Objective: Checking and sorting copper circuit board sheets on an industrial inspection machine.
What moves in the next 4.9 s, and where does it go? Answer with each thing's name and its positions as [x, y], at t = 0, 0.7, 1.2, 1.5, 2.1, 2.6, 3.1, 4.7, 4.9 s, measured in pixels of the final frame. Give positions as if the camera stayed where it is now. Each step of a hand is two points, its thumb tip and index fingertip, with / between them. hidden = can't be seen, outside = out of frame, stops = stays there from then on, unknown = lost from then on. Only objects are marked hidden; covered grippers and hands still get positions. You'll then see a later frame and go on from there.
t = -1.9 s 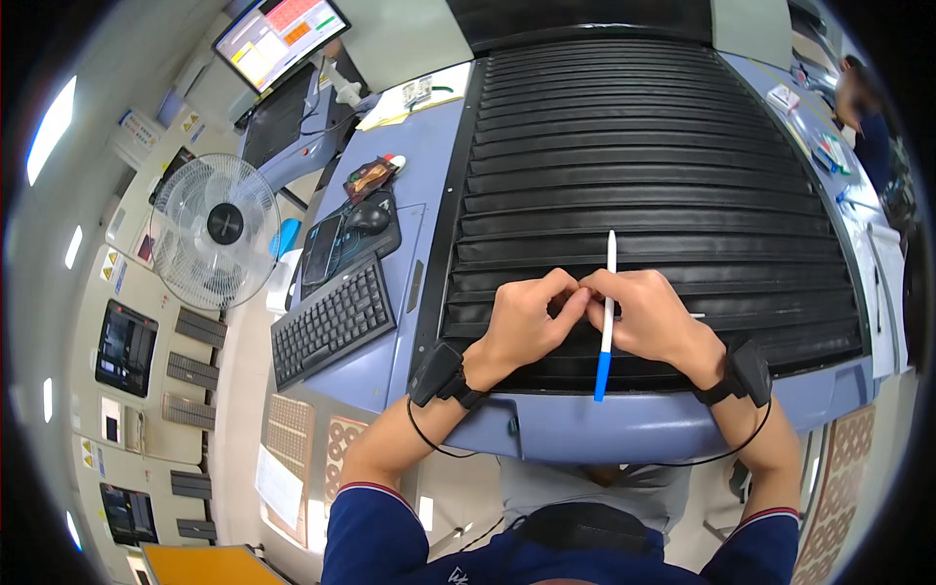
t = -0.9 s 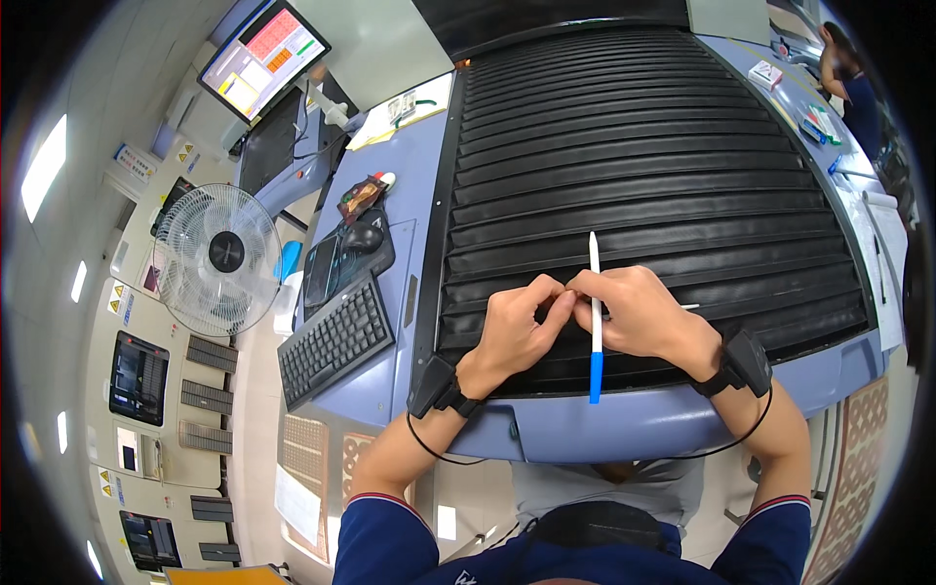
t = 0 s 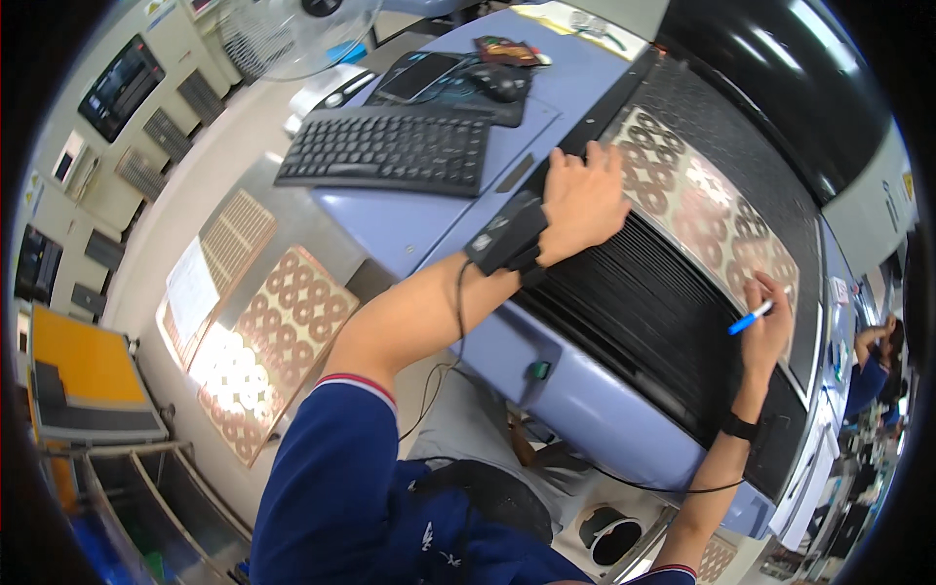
white marker pen with blue cap: [762, 309] [769, 299] [761, 467] [749, 446] [728, 441] [733, 443] [743, 484] [716, 547] [709, 570]
copper circuit board sheet with ring pattern: [708, 212] [745, 212] [576, 256] [586, 286] [594, 286] [602, 295] [397, 201] [349, 401] [349, 401]
left hand: [624, 204]/[609, 157] [689, 126]/[672, 101] [485, 315]/[494, 275] [412, 278]/[416, 223] [404, 261]/[396, 196] [407, 262]/[401, 200] [198, 315]/[209, 291] [335, 310]/[341, 294] [324, 298]/[326, 283]
right hand: [752, 283]/[758, 276] [765, 276]/[771, 263] [774, 479]/[760, 432] [724, 423]/[710, 421] [706, 428]/[700, 424] [701, 437]/[697, 433] [728, 458]/[725, 450] [745, 514]/[752, 499] [729, 559]/[738, 551]

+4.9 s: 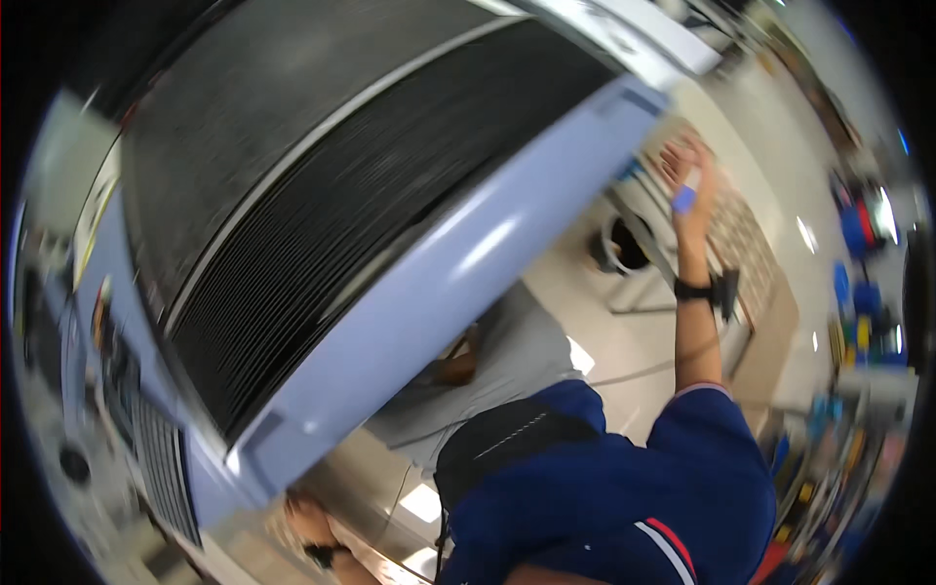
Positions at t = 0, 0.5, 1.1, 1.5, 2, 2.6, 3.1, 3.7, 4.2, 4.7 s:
white marker pen with blue cap: [692, 181] [697, 272] [850, 260] [836, 223] [562, 229] [375, 80] [273, 192] [281, 216] [287, 213] [287, 248]
copper circuit board sheet with ring pattern: [731, 234] [731, 234] [852, 159] [728, 11] outside [285, 115] [265, 115] [257, 118] [263, 109] [188, 63]
left hand: [302, 498]/[291, 492] [293, 462]/[287, 460] [295, 454]/[288, 450] [285, 458]/[278, 452] [218, 447]/[204, 431] [186, 469]/[176, 450] [201, 472]/[194, 456] [196, 469]/[189, 459] [171, 377]/[164, 371] [234, 245]/[230, 228]
right hand: [689, 153]/[684, 136] [712, 270]/[723, 251] [840, 224]/[838, 214] [816, 152]/[809, 126] [530, 92]/[484, 67] [318, 115]/[311, 128] [248, 206]/[248, 164] [263, 244]/[256, 190] [274, 231]/[263, 190] [258, 246]/[256, 233]

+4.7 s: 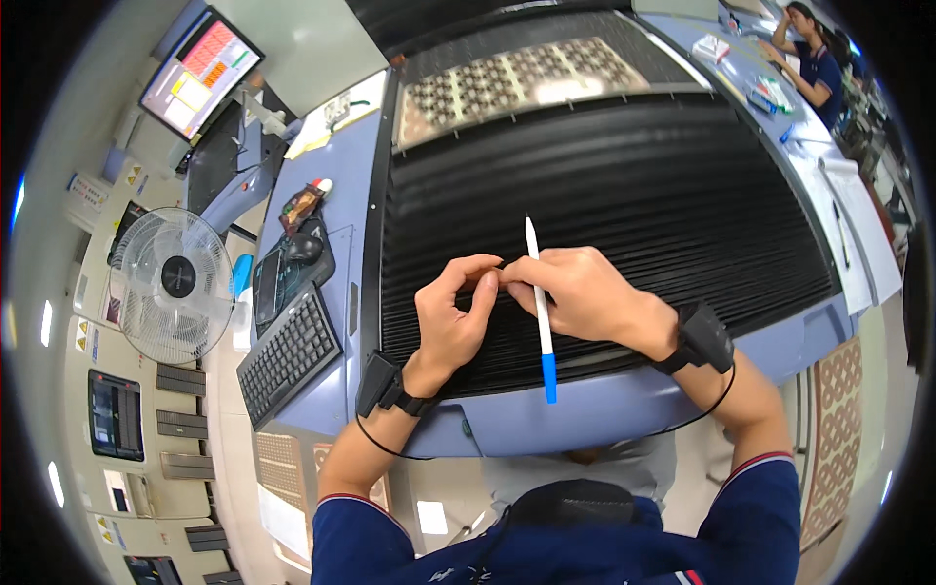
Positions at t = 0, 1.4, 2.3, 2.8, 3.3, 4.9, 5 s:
white marker pen with blue cap: [541, 310] [523, 329] [533, 327] [550, 316] [541, 322] hidden hidden
left hand: [491, 274]/[493, 257] [483, 288]/[477, 277] [497, 296]/[491, 287] [513, 291]/[509, 283] [507, 292]/[506, 283] [501, 296]/[504, 293] [510, 293]/[512, 288]
right hand: [516, 292]/[521, 281] [515, 311]/[516, 298] [518, 311]/[520, 302] [529, 296]/[532, 289] [525, 303]/[529, 296] unknown

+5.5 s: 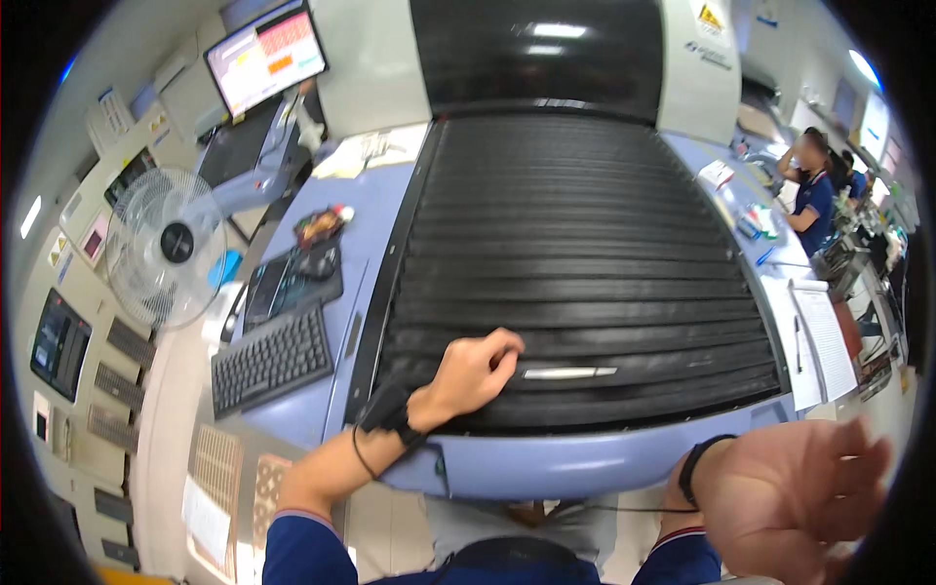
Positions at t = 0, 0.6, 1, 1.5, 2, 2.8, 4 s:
white marker pen with blue cap: hidden [573, 334] [582, 312] [592, 311] [598, 294] [639, 276] [551, 330]
copper circuit board sheet with ring pattern: hidden hidden [528, 133] [528, 133] [544, 234] [556, 244] [548, 256]
left hand: [509, 353]/[511, 346] [500, 338]/[493, 328] [459, 301]/[449, 300] [426, 290]/[401, 257] [388, 258]/[379, 243] [459, 291]/[461, 280] [433, 321]/[414, 305]

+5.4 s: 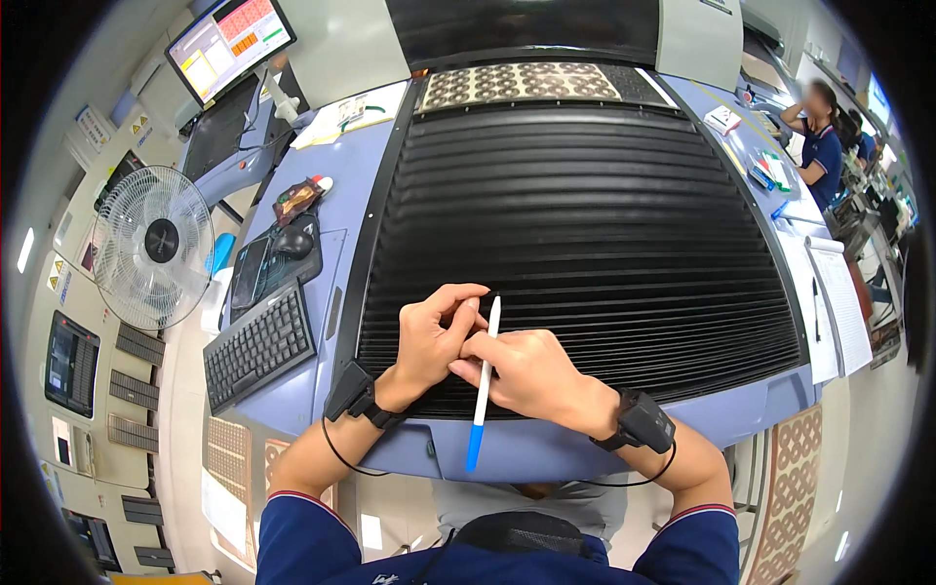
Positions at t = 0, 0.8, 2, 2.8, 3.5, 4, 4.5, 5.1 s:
white marker pen with blue cap: [486, 383] [487, 369] [488, 373] [487, 382] [486, 384] [485, 385] [497, 367] [519, 334]
right hand: [458, 369]/[473, 356] [467, 359]/[474, 341] [467, 359]/[477, 346] [474, 361]/[481, 353] [480, 362]/[484, 357] [478, 362]/[485, 359] [478, 347]/[478, 338] [509, 308]/[494, 283]

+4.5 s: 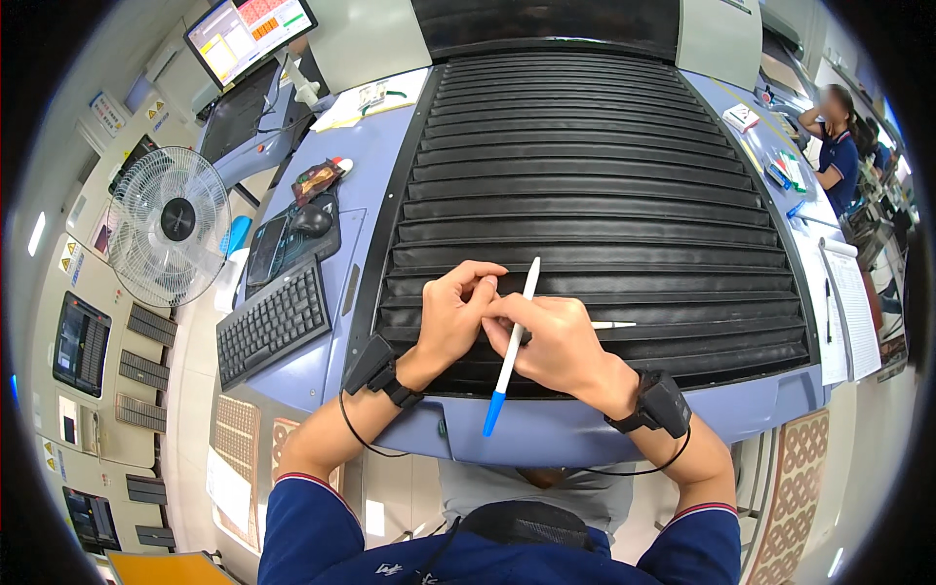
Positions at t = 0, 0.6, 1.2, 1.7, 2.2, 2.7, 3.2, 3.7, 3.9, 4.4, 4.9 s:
white marker pen with blue cap: [513, 347] [536, 314] [573, 252] [586, 241] [613, 224] [617, 234] [730, 400] [696, 361] [683, 363] [682, 356] [683, 353]
copper circuit board sheet with ring pattern: hidden hidden hidden [532, 84] [532, 84] [569, 168] [414, 326] [419, 319] stops
left hand: [490, 276]/[499, 271] [497, 285]/[507, 279] [471, 252]/[462, 253] [435, 237]/[427, 238] [432, 250]/[399, 214] [405, 227]/[365, 198] [319, 408]/[303, 372] [293, 391]/[283, 357] [289, 397]/[275, 357] [279, 393]/[278, 355] [280, 395]/[276, 355]
right hand: [494, 327]/[495, 317] [528, 288]/[513, 261] [566, 233]/[565, 214] [584, 228]/[583, 203] [616, 213]/[615, 187] [595, 206]/[612, 193] [717, 368]/[689, 345] [651, 364]/[649, 360] [642, 370]/[641, 367] [641, 374]/[639, 374] [640, 380]/[640, 380]

